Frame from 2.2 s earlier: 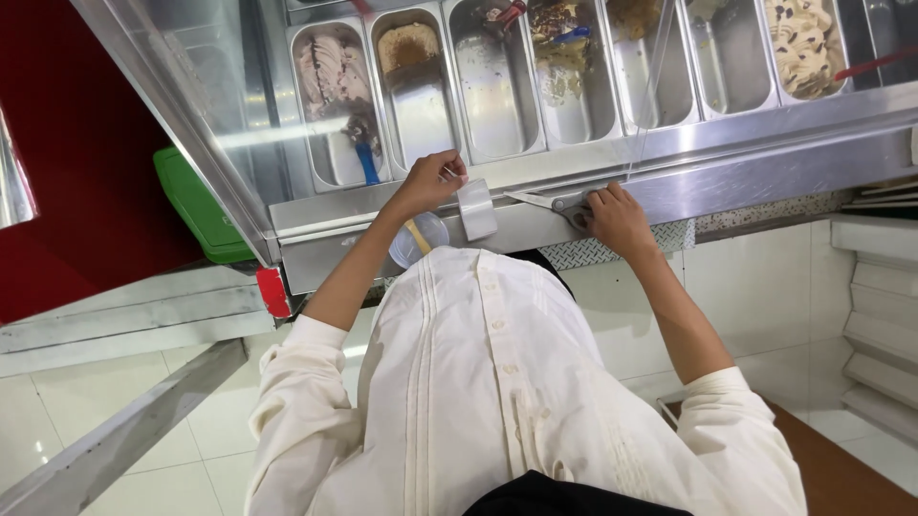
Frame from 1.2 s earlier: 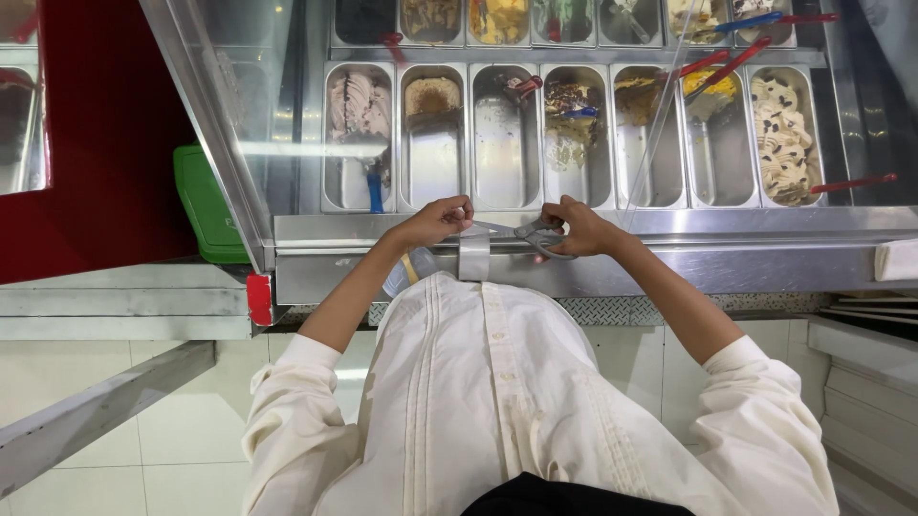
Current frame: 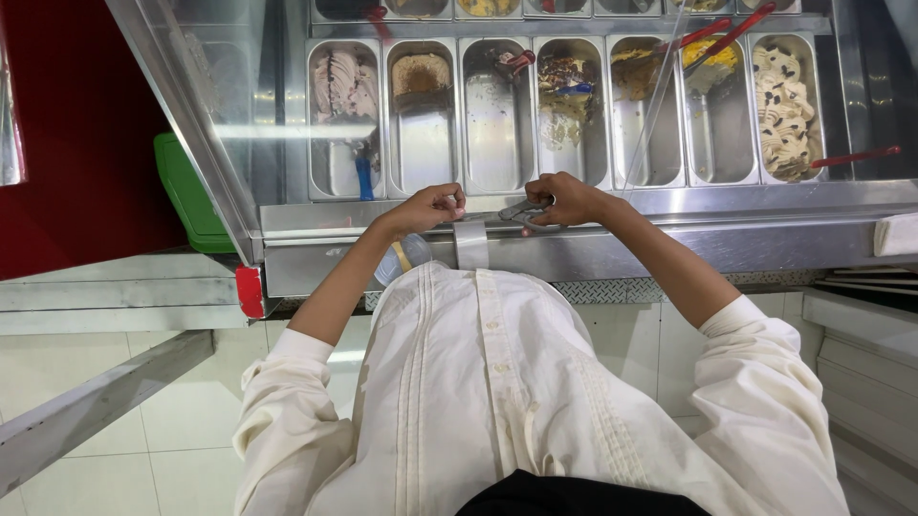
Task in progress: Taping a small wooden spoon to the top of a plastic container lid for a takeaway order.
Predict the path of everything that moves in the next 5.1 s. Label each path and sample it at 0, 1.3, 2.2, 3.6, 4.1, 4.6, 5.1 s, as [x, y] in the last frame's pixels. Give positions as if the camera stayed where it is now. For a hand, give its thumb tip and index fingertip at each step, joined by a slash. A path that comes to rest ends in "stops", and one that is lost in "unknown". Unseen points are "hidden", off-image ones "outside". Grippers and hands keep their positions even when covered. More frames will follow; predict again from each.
grey-handled scissors: [508, 214] [548, 245] [459, 382] stops
round clear plastic lid: [403, 259] [403, 259] [403, 259] [418, 194] [431, 203] [418, 197] [415, 202]
small wooden spoon: [402, 258] [402, 258] [402, 258] [391, 218] [406, 238] [393, 227] [388, 233]
strip of clear tape: hidden [389, 212] [445, 229] [466, 195] [438, 237] [433, 235] [497, 220]
left hand: [464, 215]/[459, 213] [378, 201]/[389, 199] [443, 265]/[437, 243] [410, 207]/[396, 178] [428, 227]/[400, 209] [386, 208]/[376, 219] [386, 212]/[366, 223]
right hand: [531, 227]/[547, 205] [571, 261]/[585, 240] [453, 223]/[455, 213] [457, 222]/[502, 144] [440, 243]/[538, 211] [435, 237]/[500, 184] [489, 244]/[505, 192]

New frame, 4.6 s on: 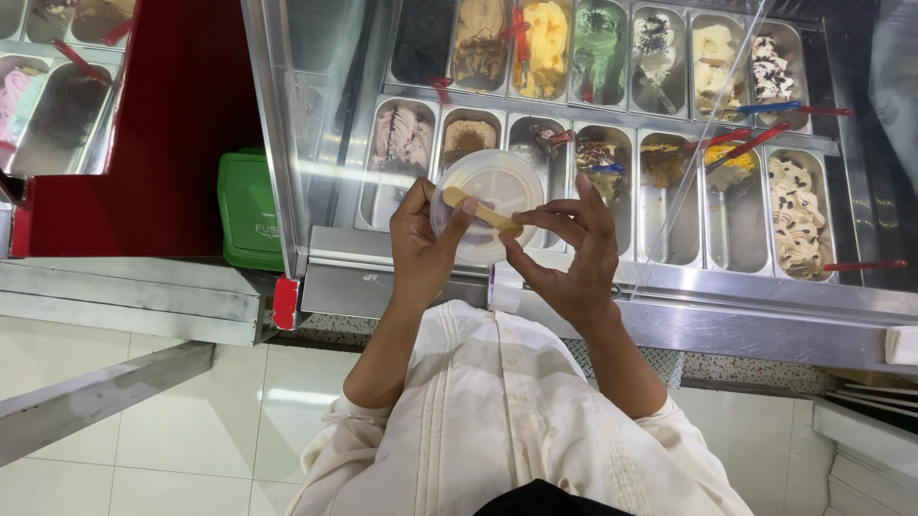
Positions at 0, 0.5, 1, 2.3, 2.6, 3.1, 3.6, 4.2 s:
small wooden spoon: [482, 212] [484, 210] [474, 198] [493, 216] [492, 215] [490, 221] [501, 234] [485, 231]
strip of clear tape: [511, 226] [569, 219] [501, 209] [511, 200] [506, 200] [505, 212] [504, 230] [497, 232]
left hand: [470, 203]/[457, 213] [474, 202]/[453, 211] [465, 190]/[446, 205] [478, 206]/[463, 216] [477, 205]/[461, 217] [480, 216]/[466, 227] [481, 228]/[458, 249] [462, 224]/[445, 242]
right hand: [505, 235]/[584, 181] [561, 237]/[578, 197] [497, 216]/[544, 188] [505, 207]/[514, 194] [502, 215]/[516, 196] [497, 226]/[520, 202] [489, 247]/[525, 212] [521, 316]/[551, 205]

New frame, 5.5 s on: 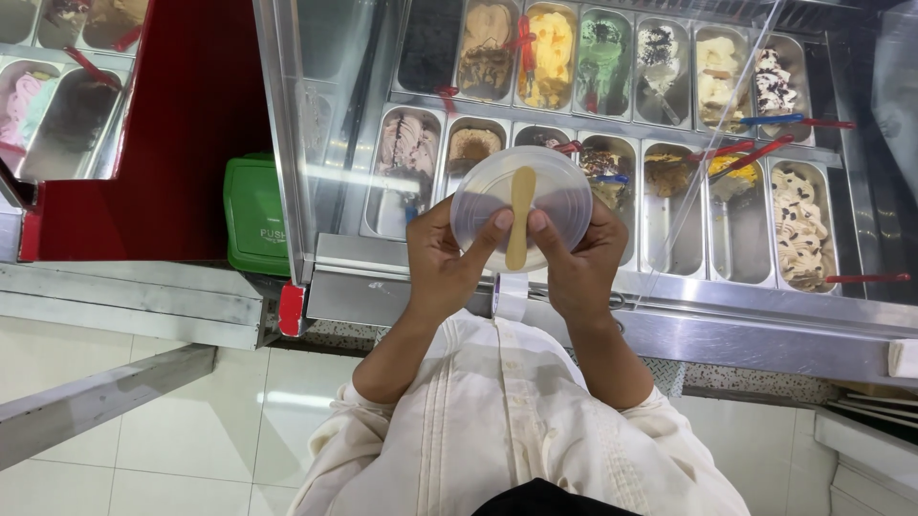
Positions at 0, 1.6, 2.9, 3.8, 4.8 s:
round clear plastic lid: [521, 208] outside outside stops
small wooden spoon: [519, 218] outside outside stops
left hand: [503, 219]/[505, 208] outside unknown
right hand: [539, 215]/[544, 200] [605, 175]/[614, 147] [663, 226]/[676, 215] [623, 212]/[635, 196] [621, 225]/[637, 209]

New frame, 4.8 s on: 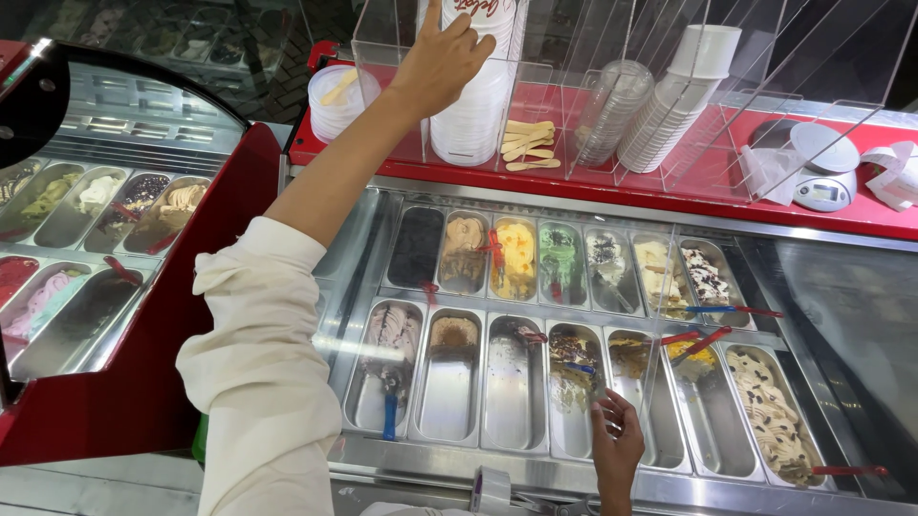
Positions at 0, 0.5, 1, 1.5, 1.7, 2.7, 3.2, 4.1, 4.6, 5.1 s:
left hand: [462, 61]/[468, 52] [475, 63]/[477, 58] [460, 46]/[465, 49] [462, 36]/[463, 34] [468, 43]/[466, 36] unknown
right hand: [595, 407]/[607, 392] [595, 408]/[606, 393] [593, 408]/[605, 393] [586, 408]/[598, 393] [586, 408]/[598, 393] [585, 412]/[596, 397] [584, 414]/[595, 399] [579, 411]/[588, 397] [577, 402]/[587, 388] [558, 184]/[550, 147]

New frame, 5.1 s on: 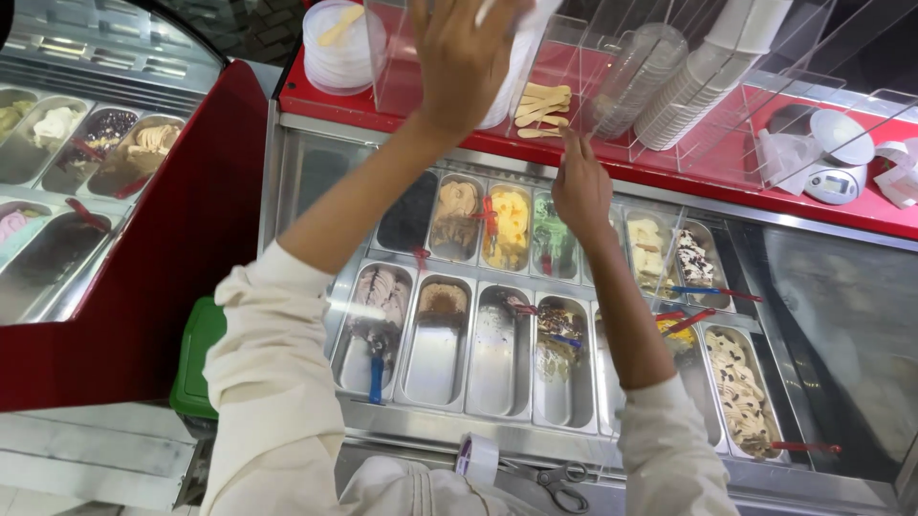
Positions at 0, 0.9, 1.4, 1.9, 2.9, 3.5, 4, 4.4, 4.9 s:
roll of clear tape: [478, 459] [478, 459] [478, 459] [478, 459] [478, 459] [478, 459] [485, 428] stops
round clear plastic lid: [502, 14] [411, 381] [412, 446] [416, 439] [409, 444] [411, 436] stops
small wooden spoon: hidden hidden [557, 238] [471, 396] [408, 440] stops
left hand: [506, 21]/outside [423, 412]/[422, 409] [402, 471]/[407, 463] [404, 469]/[407, 457] [405, 473]/[378, 420] [396, 426]/[386, 410] [484, 415]/[476, 399] [479, 409]/[474, 403] [475, 400]/[476, 400]
right hand: [569, 163]/[565, 124] [589, 101]/[592, 93] [562, 230]/[559, 231] [482, 393]/[480, 384] [425, 441]/[423, 437] [528, 413]/[527, 405] [491, 430]/[497, 429] [488, 435]/[493, 434] [478, 448]/[483, 444]

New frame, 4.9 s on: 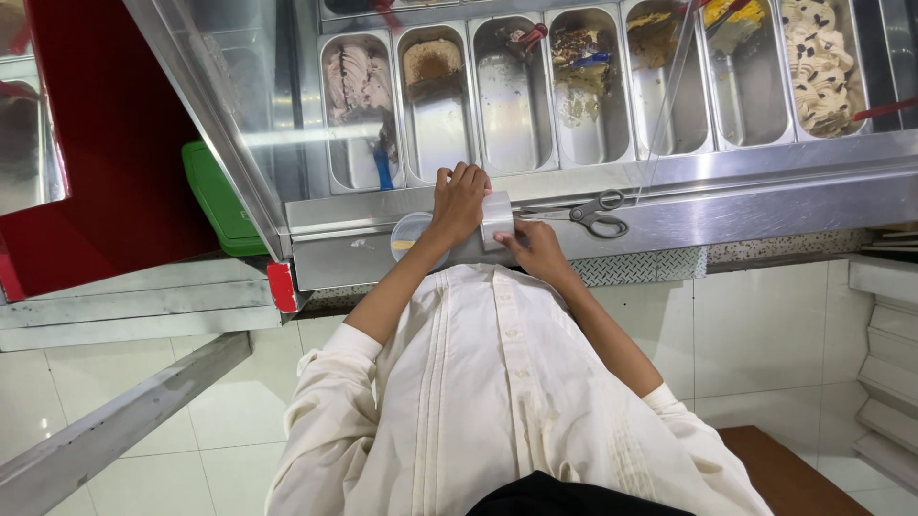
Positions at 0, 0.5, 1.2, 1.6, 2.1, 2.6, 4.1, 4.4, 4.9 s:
grey-handled scissors: [579, 214] [579, 214] [579, 214] [590, 212] [560, 184] [552, 192] [522, 188] [522, 188] [544, 173]
left hand: [483, 190]/[485, 189] [482, 183]/[481, 184] [490, 158]/[475, 183] [481, 153]/[478, 184] [476, 147]/[478, 184] [472, 148]/[478, 185] [476, 144]/[475, 196] [477, 146]/[477, 197] [464, 129]/[471, 145]
right hand: [495, 238]/[501, 233] [491, 230]/[514, 242] [607, 239]/[605, 216] [605, 225]/[602, 190] [565, 204]/[559, 178] [555, 226]/[549, 188] [534, 212]/[525, 185] [536, 210]/[527, 183] [548, 198]/[549, 171]

